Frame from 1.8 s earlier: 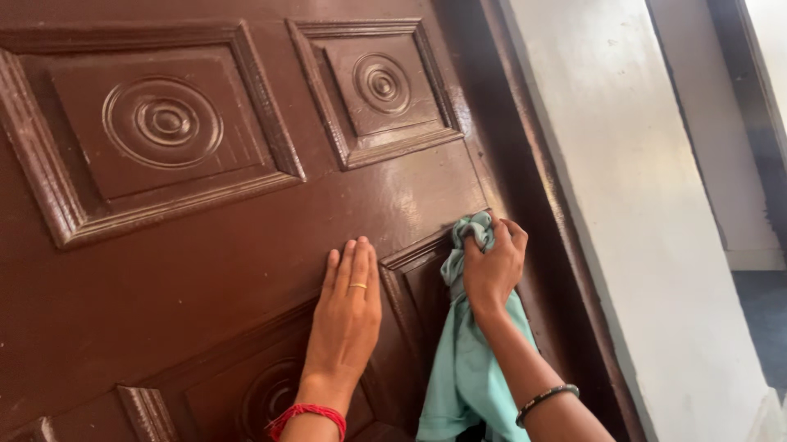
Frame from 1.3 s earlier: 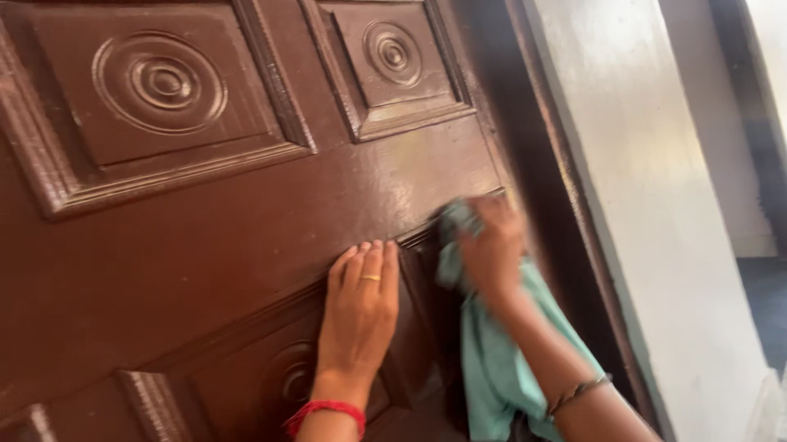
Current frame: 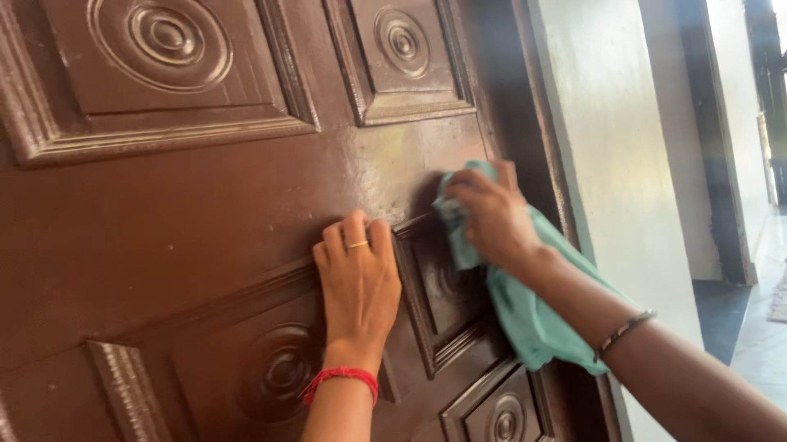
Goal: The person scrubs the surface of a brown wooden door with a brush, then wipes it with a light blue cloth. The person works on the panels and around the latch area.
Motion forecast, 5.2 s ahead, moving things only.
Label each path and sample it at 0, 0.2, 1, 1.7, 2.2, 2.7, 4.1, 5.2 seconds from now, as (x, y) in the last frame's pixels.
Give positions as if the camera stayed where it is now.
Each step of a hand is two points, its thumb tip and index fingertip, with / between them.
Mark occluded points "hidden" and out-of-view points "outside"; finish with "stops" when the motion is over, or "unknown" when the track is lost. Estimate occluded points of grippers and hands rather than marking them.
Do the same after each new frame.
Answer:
light blue cloth: (523, 295) (483, 306) (471, 357) (433, 322) (383, 351) outside outside outside
left hand: (377, 239)/(376, 225) (377, 238)/(380, 216) (354, 243)/(372, 224) (298, 296)/(313, 249) (286, 345)/(298, 297) (281, 398)/(289, 356) (38, 416)/(55, 329) (81, 401)/(99, 339)
right hand: (479, 212)/(447, 193) (435, 233)/(397, 213) (387, 327)/(376, 283) (353, 244)/(340, 204) (393, 395)/(360, 359) (333, 410)/(336, 354) (268, 378)/(270, 331) outside/(357, 437)

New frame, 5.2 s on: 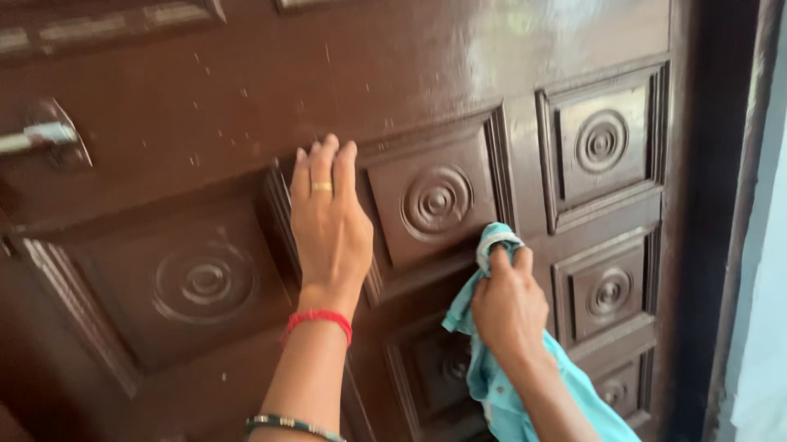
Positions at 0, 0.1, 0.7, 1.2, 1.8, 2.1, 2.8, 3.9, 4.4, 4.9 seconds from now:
light blue cloth: (492, 362) (480, 381) (504, 396) (506, 415) (480, 434) outside (506, 429) (333, 354) (292, 437) (235, 430)
left hand: (338, 182)/(348, 142) (343, 193)/(351, 151) (374, 360)/(344, 307) (355, 388)/(334, 308) (355, 385)/(338, 309) (360, 379)/(340, 309) (359, 373)/(340, 309) (236, 364)/(196, 317) (178, 385)/(132, 338) (135, 406)/(59, 376)
right hand: (488, 279)/(493, 259) (467, 299)/(470, 275) (519, 292)/(507, 270) (412, 343)/(395, 324) (454, 316)/(443, 299) (421, 330)/(407, 320) (398, 336)/(384, 319) (239, 194)/(237, 141) (276, 335)/(246, 306) (67, 327)/(28, 294)

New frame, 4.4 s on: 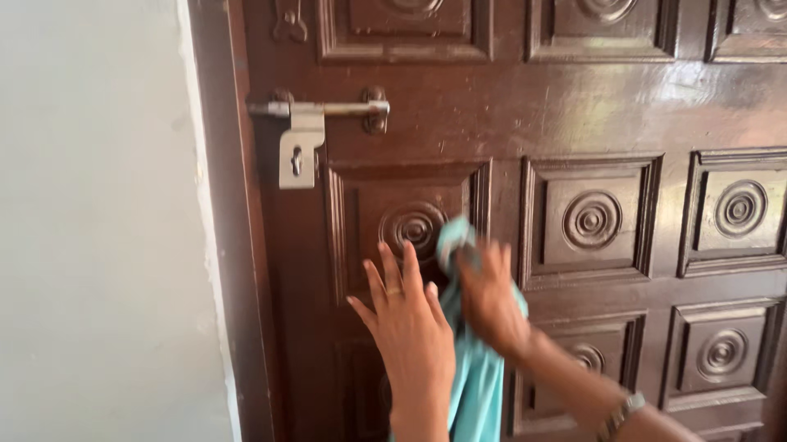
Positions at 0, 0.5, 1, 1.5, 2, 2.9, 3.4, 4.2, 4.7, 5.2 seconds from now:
light blue cloth: (473, 356) (434, 337) (463, 300) (493, 306) (382, 288) (430, 214) (355, 235) (328, 245) (345, 275) (363, 278)
left hand: (427, 282)/(404, 242) (376, 295)/(340, 258) (448, 295)/(415, 246) (474, 223)/(457, 171) (372, 222)/(370, 179) (419, 139)/(428, 100) (340, 217)/(344, 173) (313, 221)/(295, 172) (329, 291)/(322, 259) (345, 245)/(346, 202)
right hand: (470, 278)/(456, 250) (342, 229)/(337, 199) (440, 226)/(424, 195) (476, 208)/(462, 169) (409, 204)/(398, 182) (445, 95)/(441, 68) (359, 190)/(341, 136) (291, 210)/(274, 169) (350, 264)/(329, 234) (374, 216)/(360, 185)

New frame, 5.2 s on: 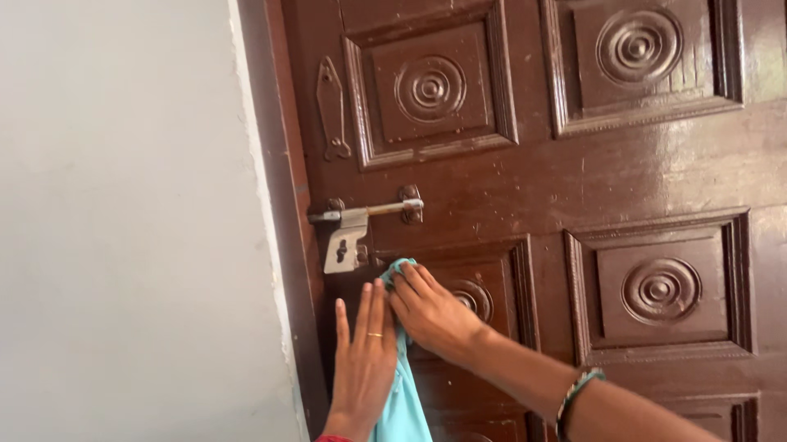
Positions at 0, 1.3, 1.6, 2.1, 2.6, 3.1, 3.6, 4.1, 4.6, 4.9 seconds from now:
light blue cloth: (401, 368) (570, 333) (614, 398) (505, 373) (414, 332) (509, 330) (405, 280) (369, 267) (588, 265) (684, 256)
left hand: (386, 336)/(385, 299) (570, 302)/(582, 259) (597, 405)/(593, 354) (372, 259)/(334, 237) (364, 259)/(347, 256) (371, 260)/(351, 248) (297, 210)/(301, 157) (336, 207)/(348, 172) (575, 191)/(554, 143) (627, 179)/(633, 133)
right hand: (410, 310)/(396, 283) (605, 274)/(586, 244) (620, 363)/(598, 336) (487, 284)/(473, 276) (456, 257)/(443, 249) (488, 200)/(467, 193) (366, 159)/(342, 148) (387, 189)/(380, 183) (574, 161)/(556, 137) (656, 158)/(640, 135)

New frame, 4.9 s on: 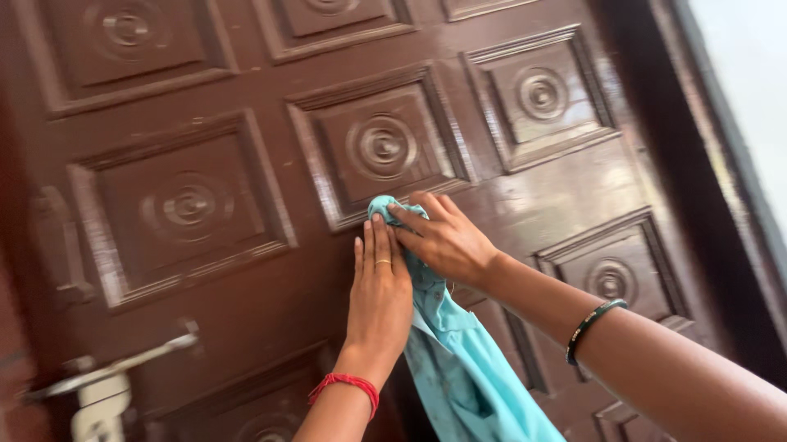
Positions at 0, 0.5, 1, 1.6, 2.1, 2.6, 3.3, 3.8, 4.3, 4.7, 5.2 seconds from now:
light blue cloth: (455, 338) (563, 287) (656, 286) (660, 339) (592, 353) (602, 377) (607, 380) (627, 367) (671, 340) (639, 349) (673, 350)
left hand: (396, 269)/(387, 226) (540, 212)/(530, 177) (629, 170)/(621, 146) (643, 244)/(634, 218) (567, 302)/(564, 271) (564, 361)/(560, 316) (538, 295)/(538, 256) (535, 284)/(542, 253) (540, 280)/(540, 260) stops
right hand: (412, 246)/(394, 227) (554, 192)/(541, 179) (634, 152)/(635, 153) (657, 237)/(654, 218) (570, 281)/(576, 277) (546, 281)/(558, 256) (558, 295)/(551, 264) (609, 276)/(598, 255) (638, 224)/(622, 213) (563, 262)/(541, 249) (636, 235)/(631, 216)

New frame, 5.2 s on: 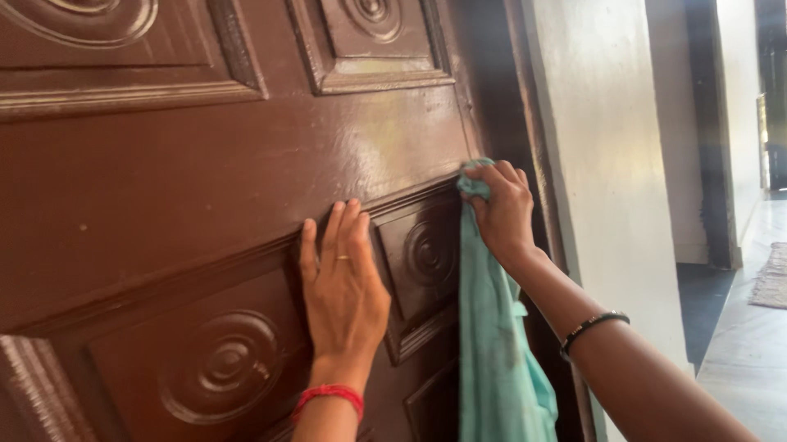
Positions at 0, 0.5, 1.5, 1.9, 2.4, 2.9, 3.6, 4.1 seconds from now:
light blue cloth: (494, 319) (521, 359) (446, 424) (504, 417) (477, 437) outside outside outside
left hand: (358, 248)/(362, 215) (363, 253)/(366, 219) (367, 251)/(370, 220) (369, 258)/(374, 222) (409, 384)/(413, 337) (371, 433)/(374, 371) outside outside
right hand: (471, 196)/(469, 174) (482, 241)/(472, 221) (434, 359)/(411, 342) (495, 303)/(484, 283) (448, 342)/(434, 321) (413, 378)/(419, 359) outside/(279, 440) outside

